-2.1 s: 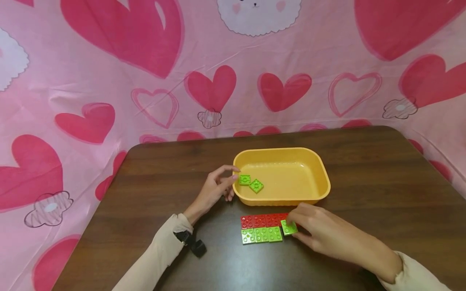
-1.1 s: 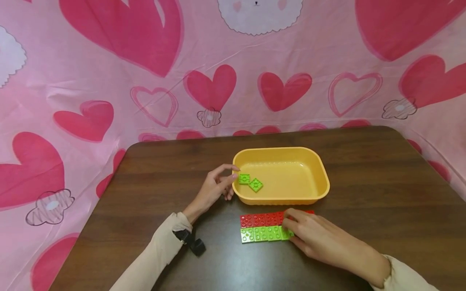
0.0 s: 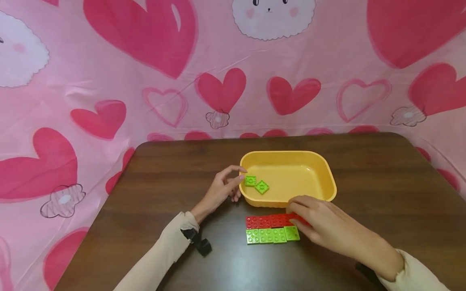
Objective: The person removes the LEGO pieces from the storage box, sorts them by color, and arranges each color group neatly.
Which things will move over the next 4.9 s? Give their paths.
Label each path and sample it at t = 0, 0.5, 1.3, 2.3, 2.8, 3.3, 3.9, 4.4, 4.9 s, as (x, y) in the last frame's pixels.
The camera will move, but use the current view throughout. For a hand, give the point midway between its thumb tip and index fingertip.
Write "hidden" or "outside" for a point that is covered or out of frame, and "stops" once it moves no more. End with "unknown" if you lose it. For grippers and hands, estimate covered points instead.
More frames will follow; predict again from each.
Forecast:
green square LEGO plate: (262, 187) (262, 187) (268, 194) (268, 191) (276, 183) (287, 192) (296, 203) (306, 224) (310, 235)
right hand: (290, 223) (274, 193) (268, 197) (265, 195) (274, 188) (289, 199) (298, 210) (308, 229) (313, 241)

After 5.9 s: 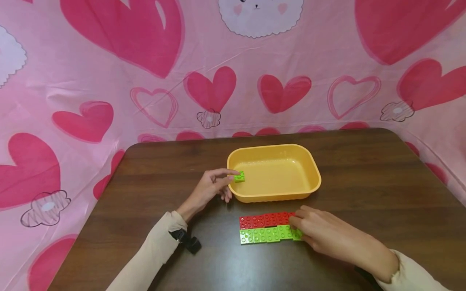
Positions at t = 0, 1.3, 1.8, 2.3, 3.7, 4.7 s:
green square LEGO plate: (239, 176) (239, 176) (237, 175) (238, 174) (292, 171) (309, 214)
right hand: (300, 235) (259, 188) (238, 188) (243, 188) (292, 171) (308, 219)

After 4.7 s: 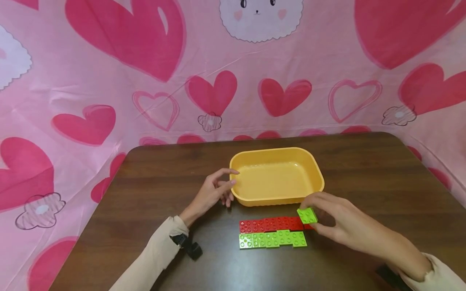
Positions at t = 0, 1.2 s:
green square LEGO plate: (307, 216) (317, 234)
right hand: (307, 222) (318, 241)

